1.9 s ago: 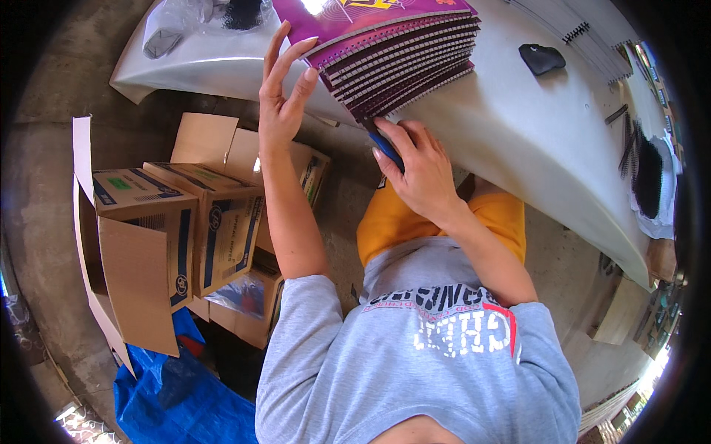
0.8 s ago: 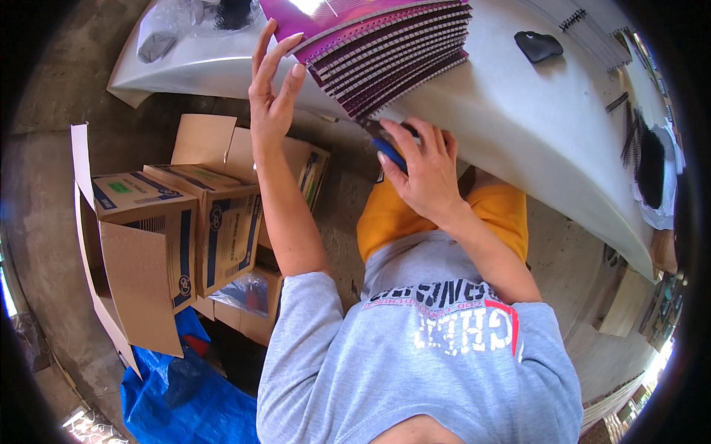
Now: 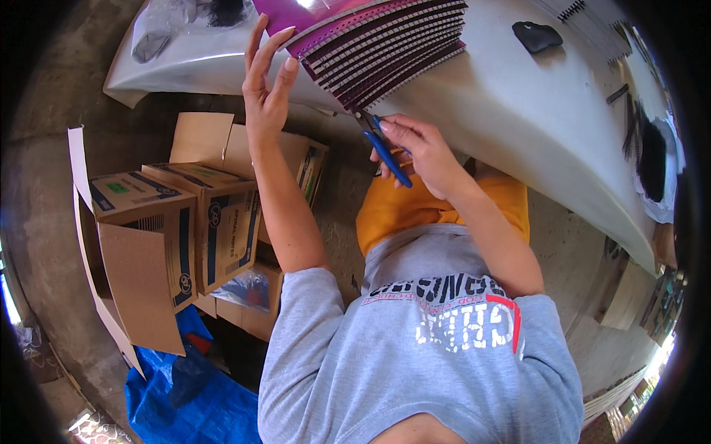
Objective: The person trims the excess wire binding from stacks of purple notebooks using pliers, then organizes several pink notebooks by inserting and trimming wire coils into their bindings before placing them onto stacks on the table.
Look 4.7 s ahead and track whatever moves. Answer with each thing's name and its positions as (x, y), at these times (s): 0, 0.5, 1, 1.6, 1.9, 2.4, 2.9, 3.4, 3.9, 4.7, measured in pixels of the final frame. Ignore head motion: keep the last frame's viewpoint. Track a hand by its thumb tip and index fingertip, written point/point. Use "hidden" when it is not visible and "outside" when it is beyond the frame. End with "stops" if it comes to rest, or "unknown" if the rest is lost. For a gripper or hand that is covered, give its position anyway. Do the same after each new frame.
stack of purple spiral notebooks: (367, 40) (367, 40) (367, 40) (367, 40) (367, 40) (367, 40) (361, 21) (386, 12) outside (414, 33)
blue-handled pliers: (381, 144) (386, 137) (394, 140) (386, 129) (521, 111) (590, 119) stops
left hand: (297, 59)/(291, 32) (297, 59)/(290, 31) (298, 57)/(294, 31) (295, 58)/(289, 31) (291, 64)/(287, 36) outside outside/(335, 2) outside/(377, 9) (315, 15)/outside (325, 59)/(353, 3)
right hand: (379, 143)/(370, 131) (383, 147)/(382, 120) (390, 153)/(395, 124) (393, 141)/(387, 130) (514, 119)/(524, 92) (548, 104)/(559, 80) (456, 48)/(416, 63) (420, 4)/(459, 18) (423, 55)/outside (455, 114)/(458, 80)

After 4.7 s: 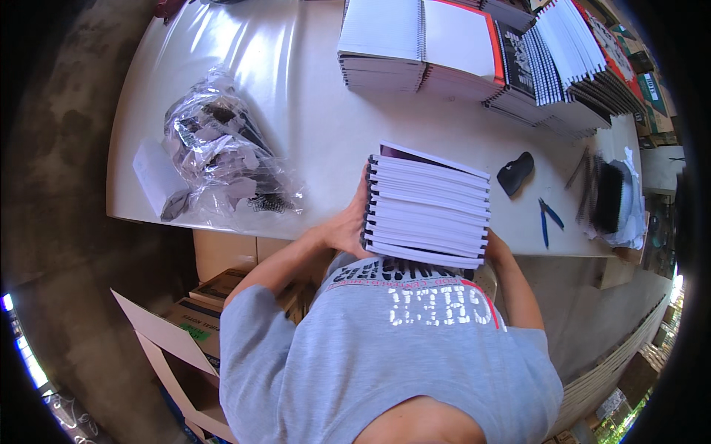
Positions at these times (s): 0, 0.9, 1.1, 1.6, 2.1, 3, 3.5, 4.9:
stack of purple spiral notebooks: (427, 208) (372, 76) outside (284, 19) (300, 30) (291, 36) stops
spiral notebook with white, black and red cover: (418, 33) (418, 33) (418, 33) (418, 33) (418, 33) (421, 28) (386, 23) outside
left hand: (378, 258)/(377, 183) (318, 152)/(290, 49) (252, 5)/outside (264, 36)/(279, 40) (274, 45)/(288, 50) outside (110, 84)/(52, 73) (255, 384)/(227, 359)
right hand: (456, 260)/(454, 224) (401, 158)/(410, 109) (333, 2)/outside (301, 22)/(300, 24) (370, 12)/outside (490, 36)/(505, 20) outside (211, 407)/(204, 411)

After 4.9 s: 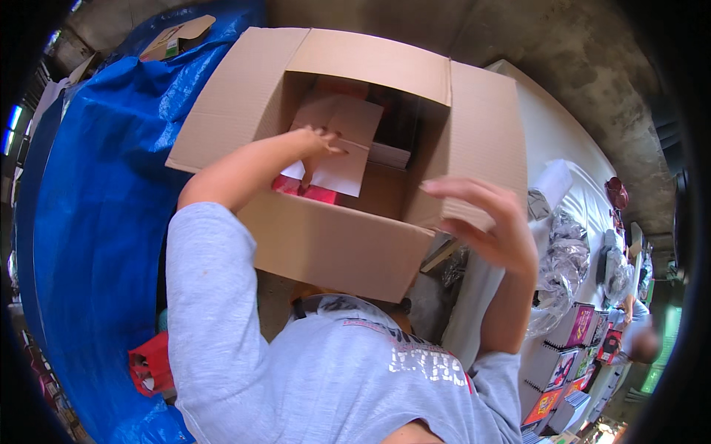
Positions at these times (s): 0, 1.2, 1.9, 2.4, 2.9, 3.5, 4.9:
stack of pink tennis notebooks: (306, 191) (306, 191) (306, 191) (315, 190) (318, 187) (318, 184) (550, 239)
creased sheet of paper: (337, 142) (378, 136) (378, 136) (378, 136) (378, 136) (378, 136) hidden
left hand: (306, 187)/(347, 154) (288, 85)/(296, 86) (309, 152)/(301, 140) (316, 182)/(301, 154) (319, 181)/(299, 164) (325, 163)/(315, 165) (563, 186)/(548, 203)
right hand: (444, 222)/(435, 196) (329, 182)/(328, 184) (354, 169)/(341, 174) (349, 172)/(333, 177) (358, 170)/(338, 177) (353, 166)/(332, 175) (617, 225)/(589, 178)

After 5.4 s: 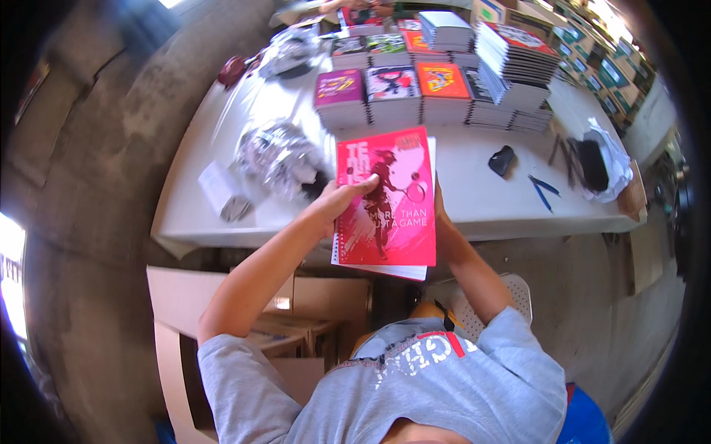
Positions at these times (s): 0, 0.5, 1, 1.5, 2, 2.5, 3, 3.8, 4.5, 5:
stack of pink tennis notebooks: (384, 202) (455, 152) (458, 139) (462, 131) stops
single pink tennis notebook: hidden hidden hidden hidden hidden hidden hidden hidden (515, 134) (479, 174)
black wire spiral coil: hidden hidden hidden hidden hidden hidden hidden hidden (534, 116) (532, 205)
left hand: (377, 178)/(374, 184) (461, 137)/(450, 139) (464, 128)/(460, 105) (443, 128)/(426, 100) (473, 200)/(473, 170) (483, 238)/(505, 222) (490, 246)/(511, 225) (475, 237)/(497, 219) (469, 169)/(460, 145) (460, 181)/(447, 159)
right hand: (428, 159)/(391, 159) (495, 169)/(480, 148) (485, 160)/(476, 161) (495, 255)/(508, 254) (466, 247)/(469, 244) (549, 184)/(556, 181) (562, 159)/(570, 150) (471, 123)/(476, 126) (525, 135)/(534, 132) (506, 185)/(514, 155)

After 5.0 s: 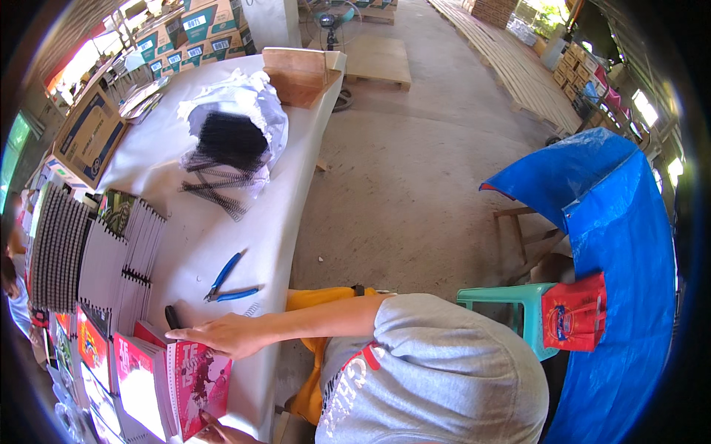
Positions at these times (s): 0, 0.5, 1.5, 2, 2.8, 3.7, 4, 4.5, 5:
single pink tennis notebook: (200, 386) (207, 385) (210, 399) (215, 402) (200, 388) (227, 403) stops
black wire spiral coil: (251, 311) (240, 305) (221, 290) (208, 328) (217, 323) (264, 337) (281, 343) (250, 355) (236, 361)
black rubber pad: (172, 319) (172, 319) (172, 319) (172, 319) (172, 319) (192, 324) (243, 354) (219, 334) (204, 360)
left hand: (209, 402)/(182, 407) (219, 400)/(193, 402) (214, 368)/(199, 371) (221, 349)/(209, 373) (225, 336)/(179, 350) (245, 365)/(224, 388) (238, 364)/(229, 395) (240, 368)/(213, 396) (234, 383)/(203, 415)
right hand: (216, 353)/(175, 336) (217, 347)/(177, 361) (209, 298)/(189, 287) (214, 332)/(199, 338) (219, 337)/(197, 331) (191, 306)/(182, 319) (218, 353)/(207, 366) (221, 343)/(209, 367) (207, 366)/(201, 379)

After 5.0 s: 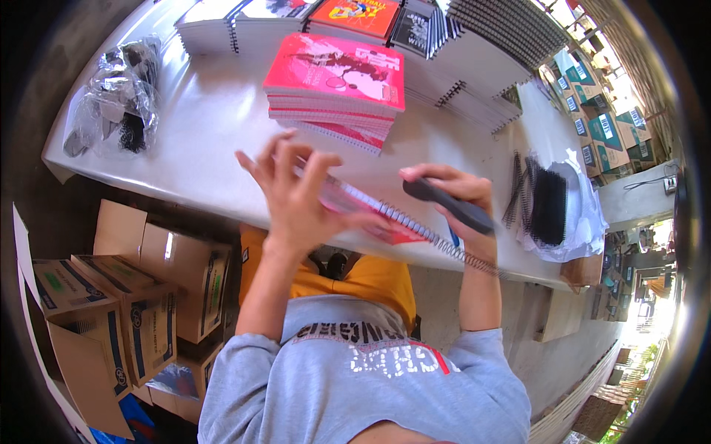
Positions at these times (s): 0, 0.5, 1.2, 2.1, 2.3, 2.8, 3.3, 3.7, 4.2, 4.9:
blue-handled pliers: (453, 233) (453, 233) (453, 233) (453, 233) (453, 233) (453, 233) (453, 233) (453, 233) (452, 221) (451, 211)
single pink tennis notebook: (355, 205) (351, 205) (373, 195) (389, 205) (387, 210) (380, 208) (369, 198) (396, 221) (393, 230) (397, 161)
black wire spiral coil: (439, 241) (475, 266) (459, 190) (458, 217) (463, 241) (455, 256) (471, 274) (428, 241) (424, 238) (405, 158)
black rubber pad: (449, 205) (429, 249) (594, 215) (438, 304) (581, 299) (469, 242) (434, 246) (425, 177) (411, 199) (456, 137)
left hand: (385, 218)/(341, 167) (380, 218)/(330, 184) (393, 199)/(380, 184) (386, 204)/(374, 189) (396, 228)/(375, 190) (399, 225)/(363, 195) (391, 218)/(357, 180) (386, 214)/(350, 166) (373, 197)/(325, 144) (368, 176)/(360, 155)
right hand: (429, 201)/(412, 186) (415, 207)/(400, 196) (566, 264)/(586, 232) (429, 328)/(453, 302) (555, 304)/(581, 268) (431, 231)/(433, 220) (425, 208)/(414, 195) (416, 184)/(400, 167) (403, 189)/(386, 175) (447, 228)/(465, 203)

